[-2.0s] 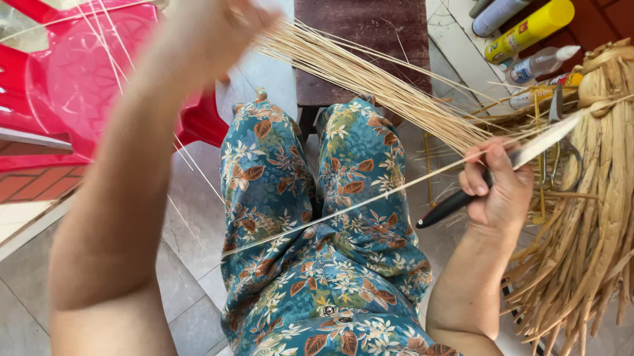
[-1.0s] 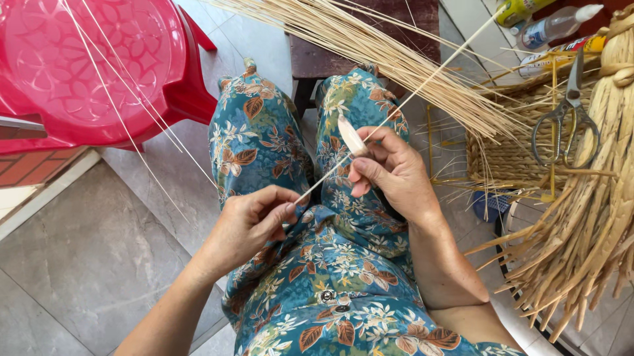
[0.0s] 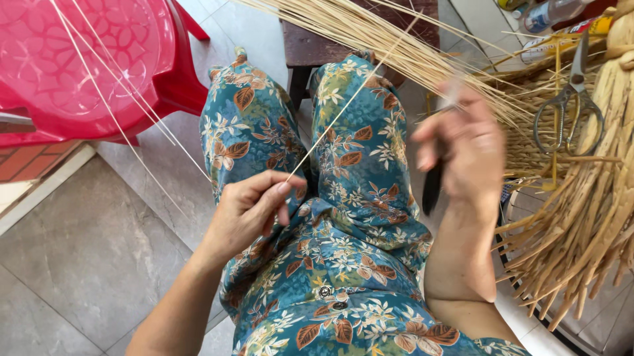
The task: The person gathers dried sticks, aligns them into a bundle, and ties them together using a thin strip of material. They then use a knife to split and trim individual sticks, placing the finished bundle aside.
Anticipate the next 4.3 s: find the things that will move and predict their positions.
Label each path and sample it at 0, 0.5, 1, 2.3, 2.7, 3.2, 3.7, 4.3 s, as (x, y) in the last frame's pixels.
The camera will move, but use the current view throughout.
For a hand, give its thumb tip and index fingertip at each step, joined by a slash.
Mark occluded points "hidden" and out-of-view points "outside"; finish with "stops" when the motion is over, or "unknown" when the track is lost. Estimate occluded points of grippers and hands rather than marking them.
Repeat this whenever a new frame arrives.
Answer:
black-handled knife: (440, 148) (392, 158) (493, 127) (361, 174) (356, 170) (355, 170) (371, 158) (401, 142)
thin dried stick: (354, 97) (403, 106) (345, 92) (407, 98) (390, 99) (385, 118) (392, 110) (390, 111)
left hand: (287, 187)/(303, 184) (298, 185)/(312, 190) (270, 182)/(287, 185) (318, 157)/(330, 159) (313, 160)/(322, 165) (316, 162)/(325, 167) (318, 160)/(329, 163) (316, 161)/(325, 166)
right hand: (436, 116)/(436, 90) (385, 140)/(387, 113) (498, 93)/(508, 74) (363, 158)/(358, 127) (351, 155)/(348, 133) (356, 155)/(352, 129) (363, 144)/(360, 122) (388, 128)/(391, 104)

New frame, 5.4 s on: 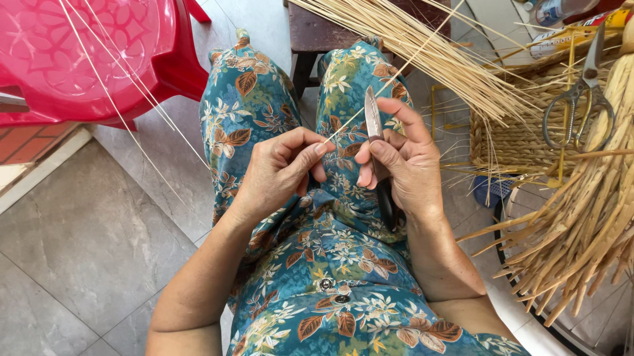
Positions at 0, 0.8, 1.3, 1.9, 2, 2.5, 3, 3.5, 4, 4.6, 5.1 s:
black-handled knife: (379, 158) (381, 164) (477, 134) (485, 159) (423, 171) (380, 171) (369, 168) (367, 163) (447, 139) (423, 155) (387, 165)
thin dried stick: (378, 93) (381, 94) (384, 97) (373, 104) (374, 93) (377, 92) (375, 88) (368, 90) (373, 94) (382, 108) (375, 113)
left hand: (322, 145)/(333, 149) (322, 145)/(333, 150) (313, 146)/(325, 150) (292, 148)/(302, 150) (294, 146)/(303, 146) (298, 148)/(312, 151) (295, 151)/(308, 154) (297, 151)/(310, 154) (287, 156)/(299, 159) (286, 170)/(296, 172) (328, 149)/(340, 137)
right hand: (373, 142)/(382, 100) (376, 150)/(386, 102) (506, 110)/(543, 83) (501, 136)/(527, 101) (420, 158)/(436, 109) (377, 159)/(369, 93) (364, 150)/(354, 103) (353, 147)/(372, 92) (456, 106)/(483, 68) (423, 121)/(422, 69) (377, 140)/(368, 95)

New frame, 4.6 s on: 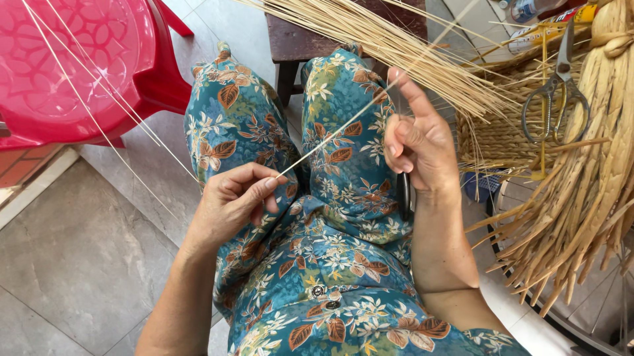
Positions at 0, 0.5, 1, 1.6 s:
black-handled knife: (402, 156) (368, 169) (360, 170) (497, 131)
thin dried stick: (360, 114) (352, 119) (332, 119) (314, 113)
left hand: (270, 180)/(281, 181) (309, 157)/(321, 144) (315, 137)/(323, 126) (296, 145)/(308, 143)
right hand: (398, 124)/(395, 73) (356, 146)/(345, 102) (340, 171)/(349, 106) (515, 84)/(545, 48)

